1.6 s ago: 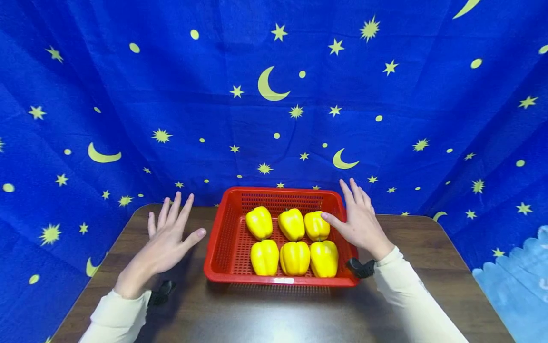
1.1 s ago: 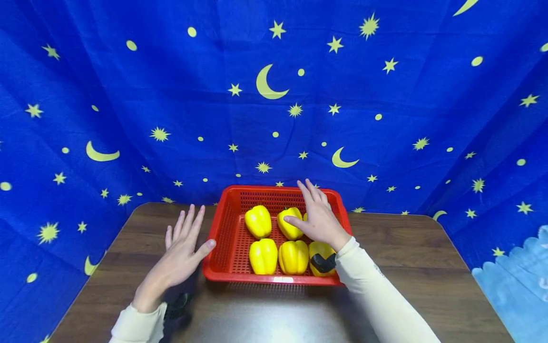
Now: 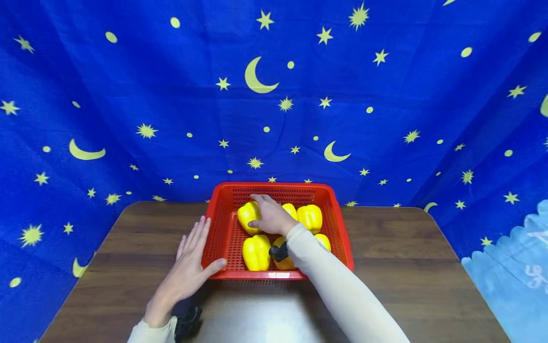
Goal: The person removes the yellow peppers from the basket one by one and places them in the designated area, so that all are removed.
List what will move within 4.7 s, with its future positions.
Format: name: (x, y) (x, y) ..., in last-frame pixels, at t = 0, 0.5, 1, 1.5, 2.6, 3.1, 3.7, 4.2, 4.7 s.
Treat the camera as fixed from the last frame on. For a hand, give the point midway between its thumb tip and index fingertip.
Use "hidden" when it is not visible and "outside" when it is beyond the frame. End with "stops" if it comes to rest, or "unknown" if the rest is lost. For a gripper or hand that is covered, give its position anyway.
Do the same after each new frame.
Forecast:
yellow bell pepper: (248, 217) (247, 218) (246, 218) (250, 214) (261, 204) (279, 206) (304, 207) (326, 208) (344, 207)
right hand: (247, 208) (244, 216) (243, 217) (245, 212) (258, 200) (277, 202) (302, 205) (325, 205) (344, 205)

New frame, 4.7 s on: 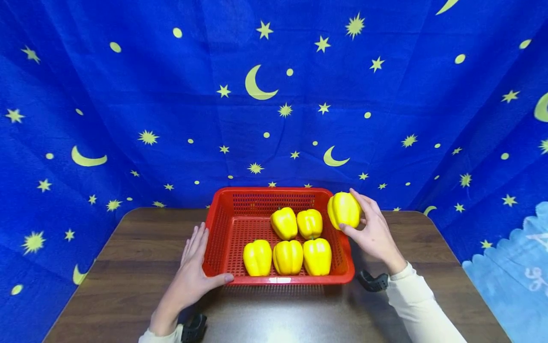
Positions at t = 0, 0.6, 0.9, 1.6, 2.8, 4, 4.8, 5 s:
yellow bell pepper: (343, 211) (355, 210) (357, 212) (359, 220) (356, 223) hidden (357, 225) (357, 225)
right hand: (344, 209) (358, 207) (360, 209) (360, 217) (356, 221) (325, 194) (294, 197) (289, 199)

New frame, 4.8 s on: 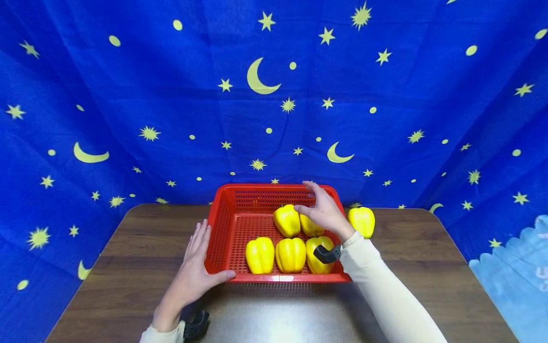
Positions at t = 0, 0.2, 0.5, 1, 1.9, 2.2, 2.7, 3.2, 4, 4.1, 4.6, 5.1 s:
yellow bell pepper: (287, 220) (287, 220) (287, 220) (284, 220) (283, 220) (283, 219) (282, 216) (290, 213) (306, 215) (309, 214) (324, 213) (338, 214)
right hand: (297, 194) (291, 197) (285, 203) (281, 217) (280, 218) (280, 218) (279, 216) (287, 212) (305, 214) (307, 214) (323, 212) (338, 215)

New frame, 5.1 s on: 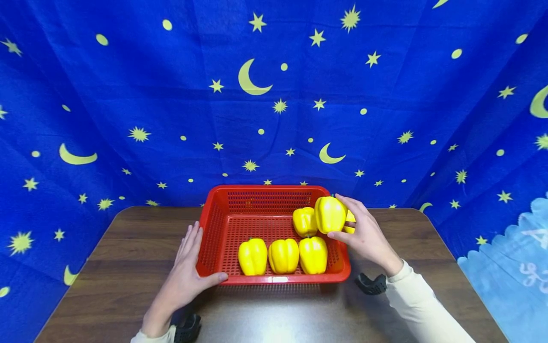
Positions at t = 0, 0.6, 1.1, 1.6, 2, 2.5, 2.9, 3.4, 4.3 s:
yellow bell pepper: (330, 214) (347, 216) (362, 217) (371, 217) (375, 216) (381, 217) (383, 219) (382, 223) (381, 224)
right hand: (330, 215) (348, 216) (362, 217) (372, 217) (377, 217) (383, 218) (385, 220) (385, 224) (382, 226)

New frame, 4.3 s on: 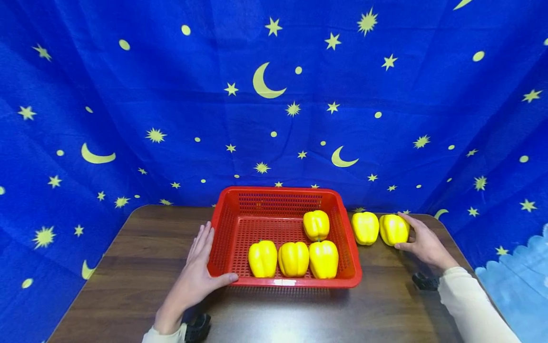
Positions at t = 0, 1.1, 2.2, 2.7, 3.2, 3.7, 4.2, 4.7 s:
right hand: (395, 231) (393, 217) (335, 207) (320, 205) (310, 209) (308, 214) stops

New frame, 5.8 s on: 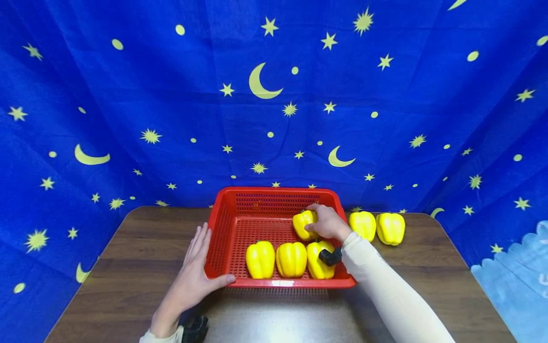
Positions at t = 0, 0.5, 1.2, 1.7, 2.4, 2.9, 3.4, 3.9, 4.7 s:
yellow bell pepper: (306, 224) (308, 220) (320, 220) (337, 218) (363, 218) (380, 218) (394, 218) (403, 218) (417, 218)
right hand: (304, 218) (308, 212) (322, 212) (342, 212) (368, 211) (385, 210) (401, 211) (409, 211) (424, 212)

